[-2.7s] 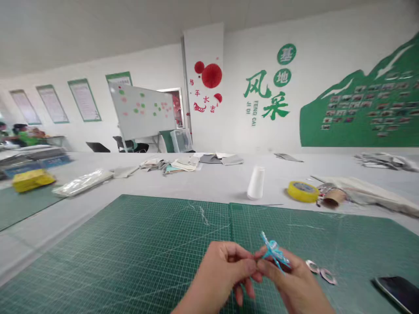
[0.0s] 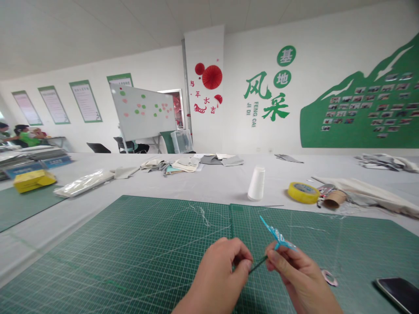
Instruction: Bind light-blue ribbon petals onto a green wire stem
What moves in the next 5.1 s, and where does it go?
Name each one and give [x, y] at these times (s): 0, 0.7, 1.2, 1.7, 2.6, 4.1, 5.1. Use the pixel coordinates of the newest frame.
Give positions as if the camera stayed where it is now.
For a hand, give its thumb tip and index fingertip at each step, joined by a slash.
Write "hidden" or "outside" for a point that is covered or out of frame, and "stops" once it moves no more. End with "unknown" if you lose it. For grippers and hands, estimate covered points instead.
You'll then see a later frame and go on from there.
light-blue ribbon flower on green wire stem: [276, 247] [296, 238] [296, 247] [278, 256] [265, 255] [233, 244] [229, 265]
left hand: [247, 262]/[251, 268] [215, 303]/outside [190, 243]/[197, 242] [266, 277]/[270, 295] [270, 289]/[267, 289] [248, 250]/[247, 257] [240, 278]/[240, 277]
right hand: [269, 250]/[267, 257] [291, 241]/[291, 240] [287, 250]/[285, 254] [271, 268]/[267, 275] [266, 270]/[259, 274] [250, 264]/[250, 281] [243, 279]/[251, 292]

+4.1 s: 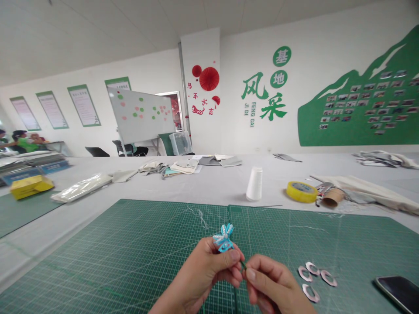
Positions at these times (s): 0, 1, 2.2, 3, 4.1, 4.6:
light-blue ribbon flower on green wire stem: [228, 247] [224, 269] [216, 268] [211, 251] [234, 257] [247, 262]
left hand: [243, 253]/[242, 260] [235, 281]/[236, 281] [226, 271]/[232, 280] [209, 249]/[213, 254] [230, 257]/[236, 263] [239, 262]/[249, 266]
right hand: [244, 267]/[246, 285] [239, 282]/[247, 296] [246, 292]/[248, 302] [283, 250]/[285, 265] unknown

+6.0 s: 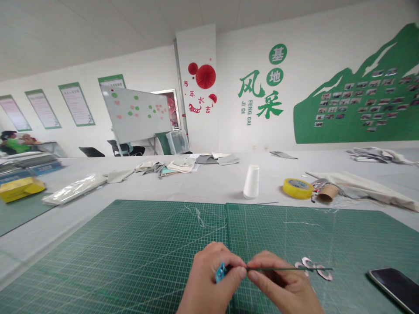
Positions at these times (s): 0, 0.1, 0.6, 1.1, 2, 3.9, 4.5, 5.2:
light-blue ribbon flower on green wire stem: [246, 269] [247, 270] [259, 263] [257, 266] [240, 269] [233, 281] [236, 300] [216, 295]
left hand: [241, 268]/[249, 276] [243, 272]/[248, 279] [249, 268]/[252, 251] [237, 266]/[244, 278] [229, 265]/[236, 282] [219, 279]/[227, 294] [227, 302]/[238, 313] [204, 291]/[213, 310]
right hand: [249, 270]/[247, 272] [249, 273]/[246, 275] [252, 266]/[249, 272] [248, 265]/[247, 270] [280, 273]/[279, 283] [261, 271]/[259, 282] [249, 266]/[254, 281] [266, 253]/[268, 265]

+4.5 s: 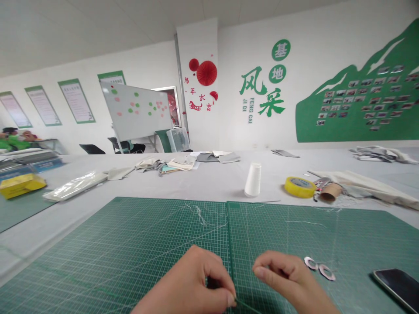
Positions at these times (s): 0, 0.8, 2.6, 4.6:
light-blue ribbon flower on green wire stem: [238, 302] [217, 296] hidden [222, 277]
left hand: [229, 304]/outside [205, 292]/[215, 311] [191, 302]/outside [211, 275]/[208, 292]
right hand: [252, 266]/[256, 281] [269, 253]/[271, 265] [259, 252]/[257, 261] [269, 248]/[261, 247]

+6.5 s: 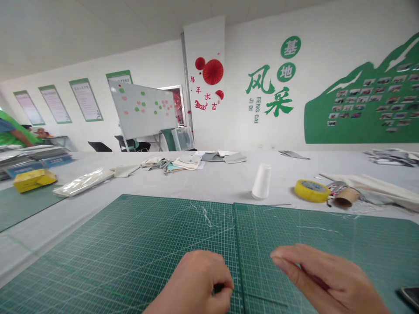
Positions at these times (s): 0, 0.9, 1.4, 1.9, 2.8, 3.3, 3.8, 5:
light-blue ribbon flower on green wire stem: [238, 293] [215, 240] [206, 250] [212, 250] [225, 252] [205, 251] [241, 298] [219, 242]
left hand: [222, 291]/[225, 309] [214, 244]/[214, 252] [211, 244]/[215, 258] [225, 286]/[220, 299] [220, 256]/[223, 267] [212, 248]/[217, 262] [224, 295]/outside [215, 244]/[215, 256]

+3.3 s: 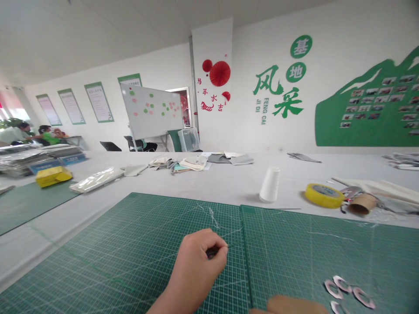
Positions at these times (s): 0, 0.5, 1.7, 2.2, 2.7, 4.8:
light-blue ribbon flower on green wire stem: [215, 251] [251, 300] [228, 243] [219, 258] [254, 304] [257, 304]
left hand: [222, 248]/[227, 262] [233, 296]/outside [224, 245]/[225, 256] [227, 259]/[232, 271] [237, 298]/outside [240, 302]/outside

